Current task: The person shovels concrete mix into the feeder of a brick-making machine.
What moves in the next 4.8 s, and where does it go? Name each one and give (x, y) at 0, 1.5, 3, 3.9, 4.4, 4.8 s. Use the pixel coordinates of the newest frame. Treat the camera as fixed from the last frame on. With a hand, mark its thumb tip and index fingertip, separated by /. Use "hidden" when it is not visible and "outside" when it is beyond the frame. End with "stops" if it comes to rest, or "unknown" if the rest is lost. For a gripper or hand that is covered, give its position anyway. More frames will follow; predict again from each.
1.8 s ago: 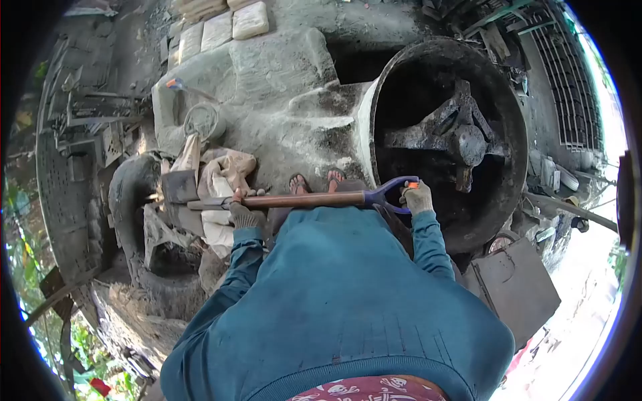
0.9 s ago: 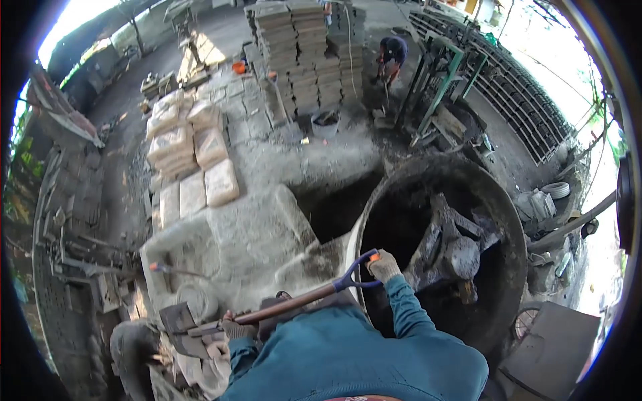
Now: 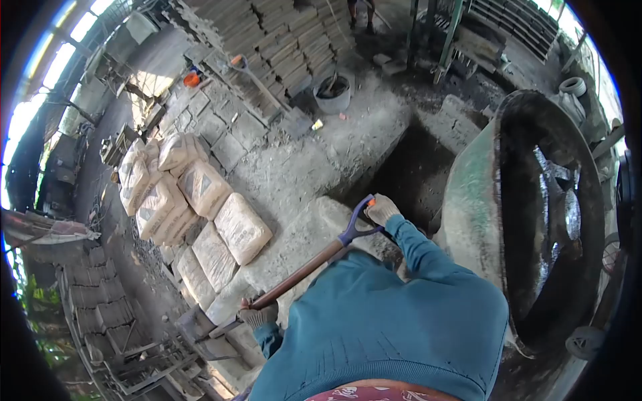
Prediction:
shovel with wooden shaft and blue D-grip: (286, 284) (296, 90) (454, 55) (512, 96) (522, 109) (532, 111)
left hand: (240, 299)/(248, 298) (286, 63)/(292, 67) (466, 51)/(465, 56) (497, 46)/(494, 46) stops
right hand: (368, 203)/(374, 201) (355, 153)/(352, 158) (421, 65)/(420, 68) (510, 97)/(510, 101) (531, 116)/(528, 116) (548, 113)/(547, 113)

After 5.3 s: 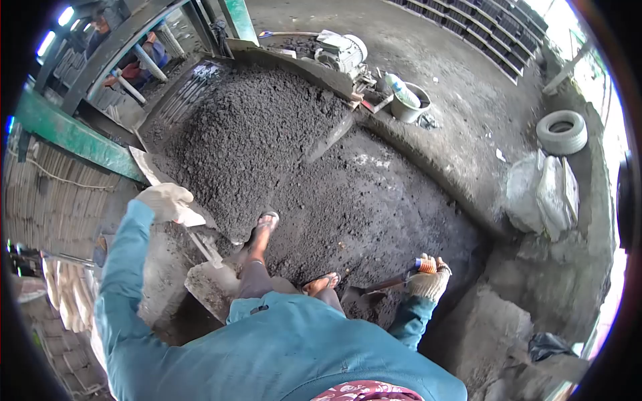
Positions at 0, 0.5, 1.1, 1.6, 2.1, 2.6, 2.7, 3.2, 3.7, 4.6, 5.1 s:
shovel with wooden shaft and blue D-grip: (389, 283) (392, 187) (460, 224) (431, 197) (371, 171) (362, 138) (389, 155) (424, 166) (368, 100) (402, 104) (327, 122)
left hand: (191, 216)/(193, 201) (379, 179)/(392, 196) (467, 209)/(469, 215) (438, 176)/(443, 178) (359, 144)/(361, 147) (320, 108)/(324, 118) (376, 125)/(378, 136) (425, 145)/(422, 147) (296, 75)/(305, 80) (279, 137)/(324, 109) (279, 104)/(284, 114)
right hand: (440, 262)/(436, 259) (434, 199)/(426, 199) (520, 264)/(521, 267) (514, 226)/(516, 228) (486, 204)/(485, 208) (474, 184)/(472, 185) (490, 202)/(488, 203) (515, 221)/(512, 218) (489, 150)/(482, 149) unknown

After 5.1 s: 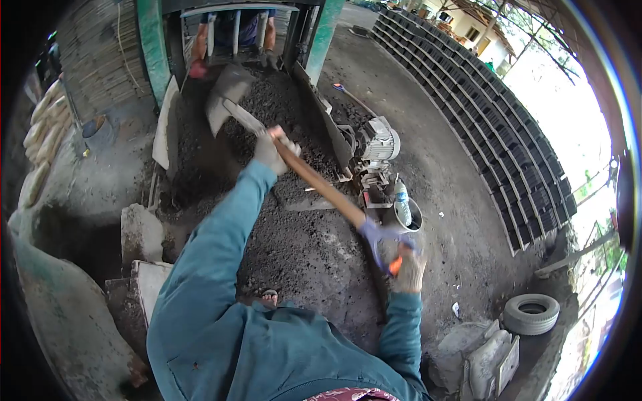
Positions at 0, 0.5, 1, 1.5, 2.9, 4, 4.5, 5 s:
shovel with wooden shaft and blue D-grip: (301, 167) (293, 211) (327, 269) (336, 320) outside outside stops
left hand: (279, 130)/(277, 139) (294, 176)/(292, 186) (352, 274)/(354, 276) (315, 325)/(323, 319) outside unknown
right hand: (404, 251)/(403, 248) (363, 328)/(358, 323) (394, 327)/(390, 327) (448, 242)/(445, 236) outside outside outside outside

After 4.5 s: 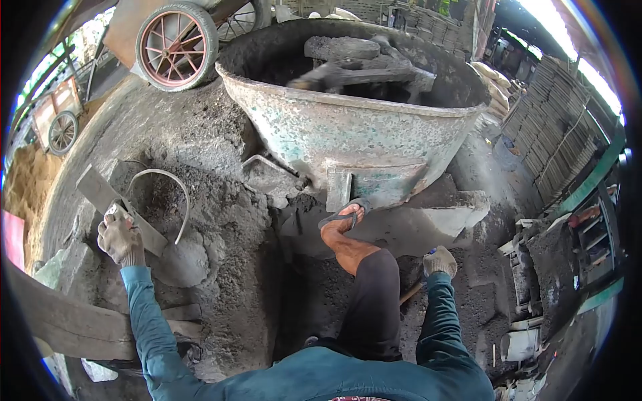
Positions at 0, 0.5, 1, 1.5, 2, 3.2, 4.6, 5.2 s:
shovel with wooden shaft and blue D-grip: (409, 294) (412, 296) (414, 300) stops
left hand: (126, 225)/(119, 214) (276, 303)/(279, 304) (274, 339)/(276, 342) (297, 317)/(300, 318) (285, 340)/(287, 342) (293, 331)/(295, 332) stops
right hand: (433, 254)/(436, 254) (434, 259)/(438, 258) (437, 266)/(440, 266) (446, 269)/(449, 268) (451, 262)/(453, 261) (449, 265)/(452, 264) stops

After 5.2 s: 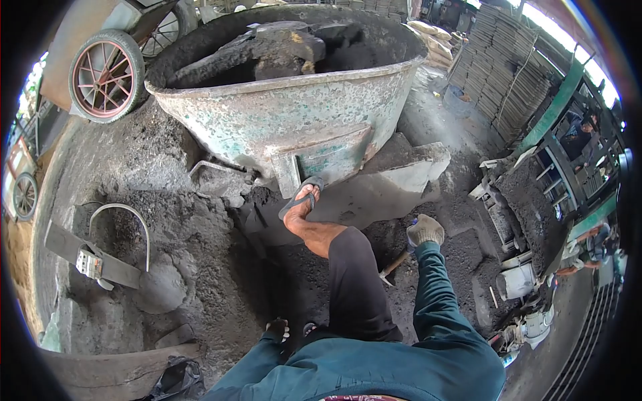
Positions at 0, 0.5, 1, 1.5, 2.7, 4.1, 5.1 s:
shovel with wooden shaft and blue D-grip: (394, 265) (396, 266) (407, 268) (417, 288) (414, 318) (358, 355) (330, 331)
left hand: (284, 320)/(286, 322) (281, 320)/(282, 321) (279, 313)/(279, 316) (282, 272)/(284, 272) (408, 296)/(404, 292) outside (313, 388)/(319, 390)
right hand: (416, 226)/(419, 223) (423, 228)/(426, 228) (441, 239)/(442, 238) (463, 289)/(466, 285) (423, 355)/(425, 351) (357, 322)/(358, 326) (323, 324)/(325, 325)

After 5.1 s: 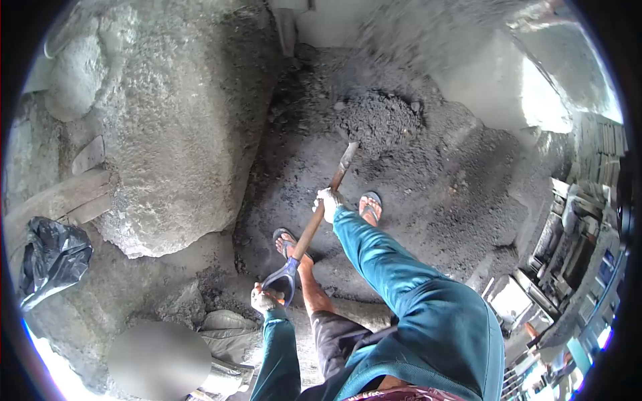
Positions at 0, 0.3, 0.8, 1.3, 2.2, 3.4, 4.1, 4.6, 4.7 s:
shovel with wooden shaft and blue D-grip: (323, 209) (395, 238) (596, 321) (375, 252) (333, 199) (287, 270) (428, 237) (543, 347) (473, 284)
left hand: (254, 283)/(260, 291) (270, 306)/(280, 320) (539, 373)/(546, 352) (249, 322)/(261, 329) (253, 295)/(259, 301) (215, 356)/(225, 351) (288, 279)/(296, 293) outside (277, 337)/(299, 341)
right hand: (319, 190)/(322, 193) (386, 231)/(390, 231) (606, 295)/(608, 291) (370, 245)/(370, 249) (324, 195)/(325, 197) (277, 269)/(278, 269) (431, 229)/(433, 229) (563, 288)/(564, 282) (478, 248)/(481, 244)

